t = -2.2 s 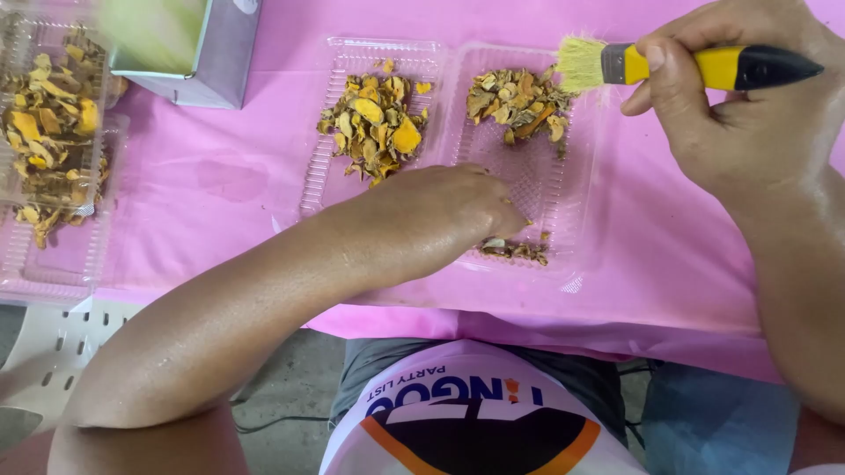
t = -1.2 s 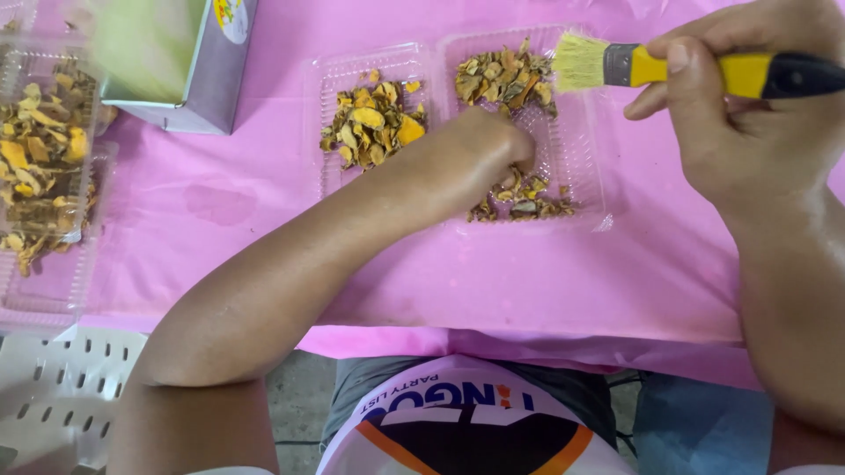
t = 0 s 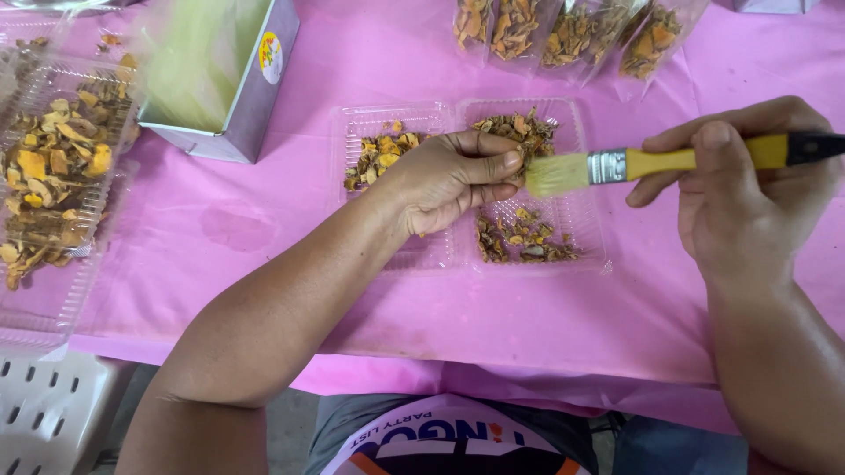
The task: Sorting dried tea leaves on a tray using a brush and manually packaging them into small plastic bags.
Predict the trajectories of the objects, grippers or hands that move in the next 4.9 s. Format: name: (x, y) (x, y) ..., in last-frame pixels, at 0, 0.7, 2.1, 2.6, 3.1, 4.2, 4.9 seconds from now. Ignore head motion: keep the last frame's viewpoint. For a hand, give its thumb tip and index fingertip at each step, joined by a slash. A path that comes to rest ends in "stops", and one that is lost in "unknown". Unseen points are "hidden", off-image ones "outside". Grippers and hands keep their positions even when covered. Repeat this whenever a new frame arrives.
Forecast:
yellow and black paintbrush: (687, 160) (664, 181) (711, 132) (698, 159) (674, 157) (711, 126) (736, 87)
pinch of dried tea pieces: (523, 165) (509, 173) (528, 166) (520, 179) (518, 184) (527, 177) (530, 136)
left hand: (514, 161)/(518, 153) (509, 188)/(517, 182) (516, 167)/(516, 156) (514, 193)/(536, 129) (509, 194)/(521, 82) (520, 184)/(519, 79) (534, 138)/(537, 97)
right hand: (710, 125)/(708, 135) (676, 152)/(682, 158) (723, 133)/(726, 107) (712, 148)/(720, 127) (650, 148)/(677, 139) (721, 118)/(741, 112) (750, 42)/(756, 130)

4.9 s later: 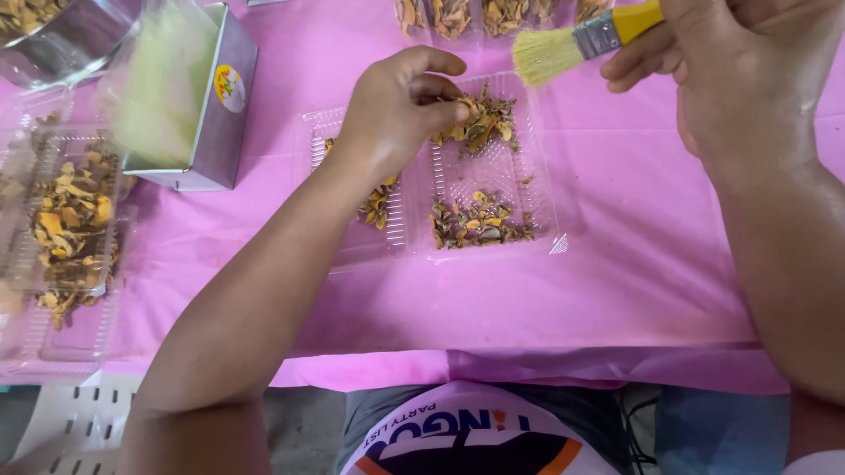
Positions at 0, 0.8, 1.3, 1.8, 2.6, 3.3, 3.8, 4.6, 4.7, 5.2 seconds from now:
yellow and black paintbrush: (660, 13) (639, 29) (614, 49) (603, 54) (595, 72) (582, 77) (576, 83) (535, 95) (536, 95) (595, 77)
left hand: (467, 112)/(464, 69) (434, 119)/(486, 74) (487, 189)/(510, 182) (432, 220)/(505, 218) (433, 249)/(448, 260) (419, 256)/(419, 287) (435, 247)/(427, 271) (488, 254)/(466, 273) (478, 259)/(462, 275) (452, 267)/(458, 280)
right hand: outside/(691, 56) (604, 10)/(612, 38) (586, 25)/(592, 64) (584, 36)/(581, 65) (553, 68)/(566, 77) (551, 76)/(559, 85) (549, 80)/(553, 93) (560, 69)/(565, 101) (559, 69)/(566, 104) (560, 66)/(560, 77)

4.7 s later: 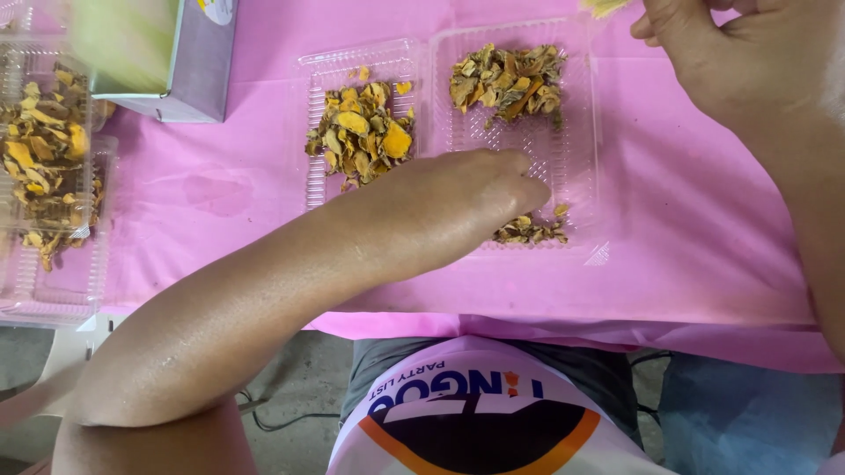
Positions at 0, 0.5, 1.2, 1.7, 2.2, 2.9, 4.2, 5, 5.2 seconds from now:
yellow and black paintbrush: (610, 5) outside (762, 11) (767, 37) (708, 78) (730, 31) outside outside outside
pinch of dried tea pieces: hidden hidden (511, 151) (499, 127) (500, 120) (494, 120) hidden hidden hidden
left hand: (522, 216)/(499, 234) (483, 222)/(490, 239) (508, 170)/(524, 145) (502, 136)/(511, 104) (489, 115)/(499, 83) (492, 121)/(498, 83) (467, 80)/(488, 84) (528, 121)/(514, 132) (544, 124)/(520, 131)
right hand: outside/(648, 19) outside outside (779, 7)/outside (694, 71)/(676, 56) (710, 19)/(698, 30) outside outside outside

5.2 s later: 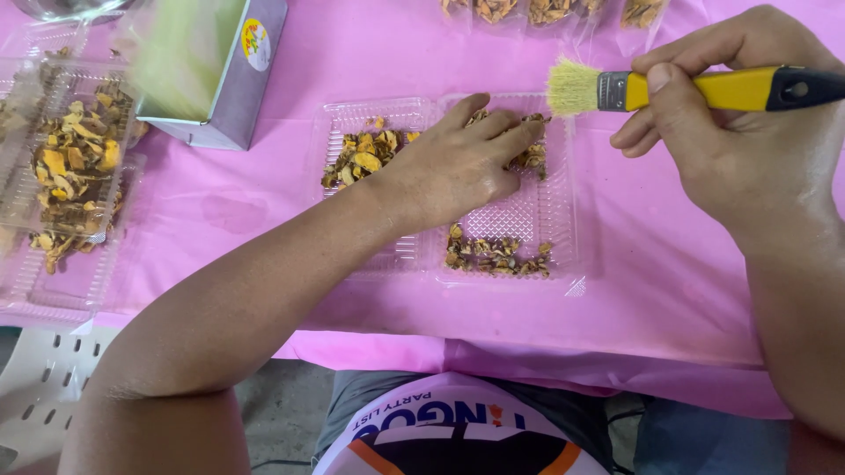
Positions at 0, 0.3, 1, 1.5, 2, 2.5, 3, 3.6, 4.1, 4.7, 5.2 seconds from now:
yellow and black paintbrush: (697, 90) (700, 89) (622, 118) (612, 126) (611, 125) (601, 128) (595, 130) (599, 131) (617, 123) (657, 182) (677, 179)
clear clamshell tray with dried tea pieces: (433, 190) (433, 190) (433, 190) (445, 199) (447, 202) (456, 206) (459, 211) (443, 180) stops
pinch of dried tea pieces: hidden hidden hidden hidden hidden hidden hidden hidden hidden (495, 195) (489, 172)
left hand: (521, 177)/(501, 182) (507, 159)/(493, 152) (451, 266)/(450, 268) (463, 285)/(460, 312) (494, 273)/(484, 290) (510, 251)/(560, 258) (534, 270)/(530, 281) (462, 243)/(511, 264) (501, 247)/(470, 236) (495, 202)/(506, 182) (482, 173)/(488, 158)
right hand: (661, 58)/(647, 73) (667, 56)/(654, 72) (591, 100)/(594, 124) (589, 107)/(592, 124) (590, 107)/(589, 126) (584, 110)/(587, 127) (582, 114)/(582, 132) (583, 113)/(581, 129) (599, 99)/(595, 110) (619, 159)/(611, 168) (644, 156)/(622, 163)

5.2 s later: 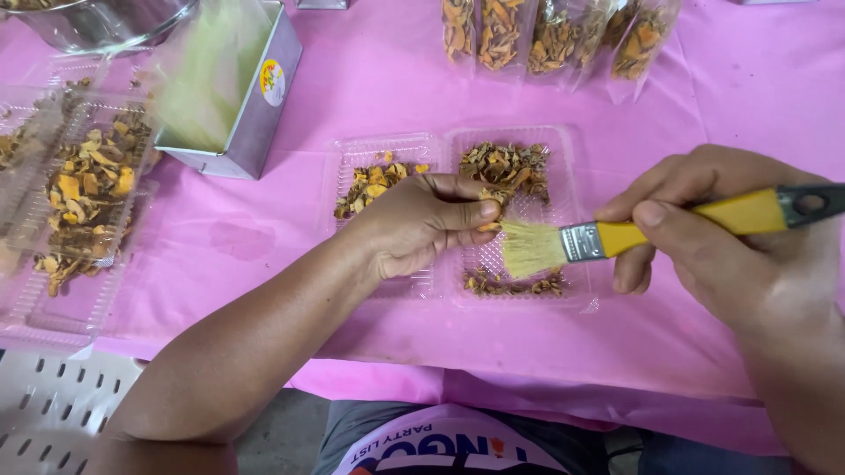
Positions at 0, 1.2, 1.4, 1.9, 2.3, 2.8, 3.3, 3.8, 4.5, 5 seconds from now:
yellow and black paintbrush: (673, 226) (655, 197) (656, 205) (686, 166) (671, 187) (696, 174) (712, 133) (692, 137) (692, 137) (672, 160)
pinch of dried tea pieces: (494, 208) (490, 199) (484, 194) (489, 198) (482, 199) (501, 219) (516, 159) hidden hidden hidden
left hand: (487, 209)/(493, 195) (483, 195)/(482, 180) (480, 191)/(474, 176) (480, 200)/(477, 184) (482, 199)/(487, 183) (507, 225)/(501, 205) (513, 149)/(538, 149) (541, 147)/(516, 176) (521, 150)/(519, 141) (510, 264)/(532, 260)
right hand: (642, 203)/(622, 208) (640, 181)/(640, 186) (637, 184)/(634, 190) (671, 150)/(672, 157) (652, 169)/(650, 167) (654, 166)/(658, 163) (666, 108)/(668, 123) (645, 111)/(655, 126) (660, 115)/(653, 126) (635, 133)/(625, 150)

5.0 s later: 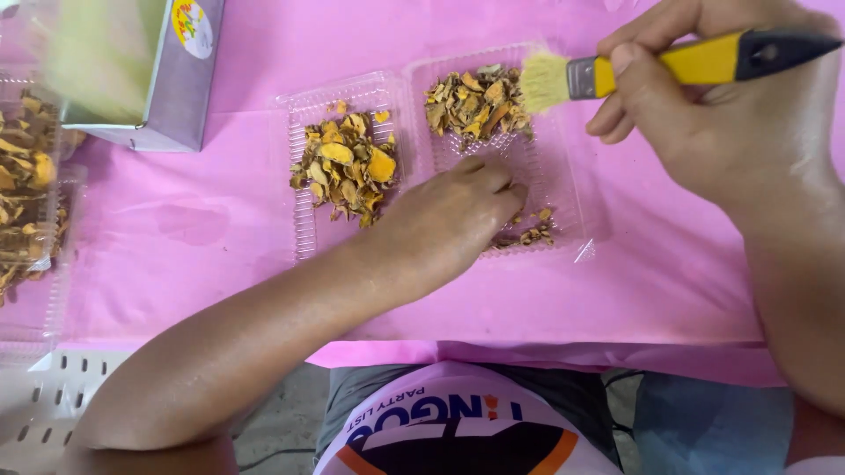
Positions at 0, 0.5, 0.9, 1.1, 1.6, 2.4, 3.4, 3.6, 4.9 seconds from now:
yellow and black paintbrush: (673, 69) (636, 77) (629, 78) (625, 83) (613, 93) (617, 103) (464, 202) (474, 232) (509, 164)
clear clamshell tray with dried tea pieces: (417, 169) (414, 170) (407, 172) (407, 172) (395, 151) (388, 145) (363, 148) stops
left hand: (489, 215)/(514, 208) (496, 226)/(525, 234) (474, 235)/(521, 250) (466, 243)/(504, 268) (404, 217)/(442, 239) (390, 231)/(417, 239) (375, 289)/(397, 267) (372, 282)/(397, 263) (380, 283)/(402, 265)
right hand: (626, 37)/(615, 62) (598, 60)/(599, 84) (589, 62)/(588, 90) (591, 66)/(583, 92) (587, 80)/(573, 104) (589, 95)/(575, 123) (461, 231)/(429, 213) (464, 252)/(435, 240) (477, 193)/(445, 167)

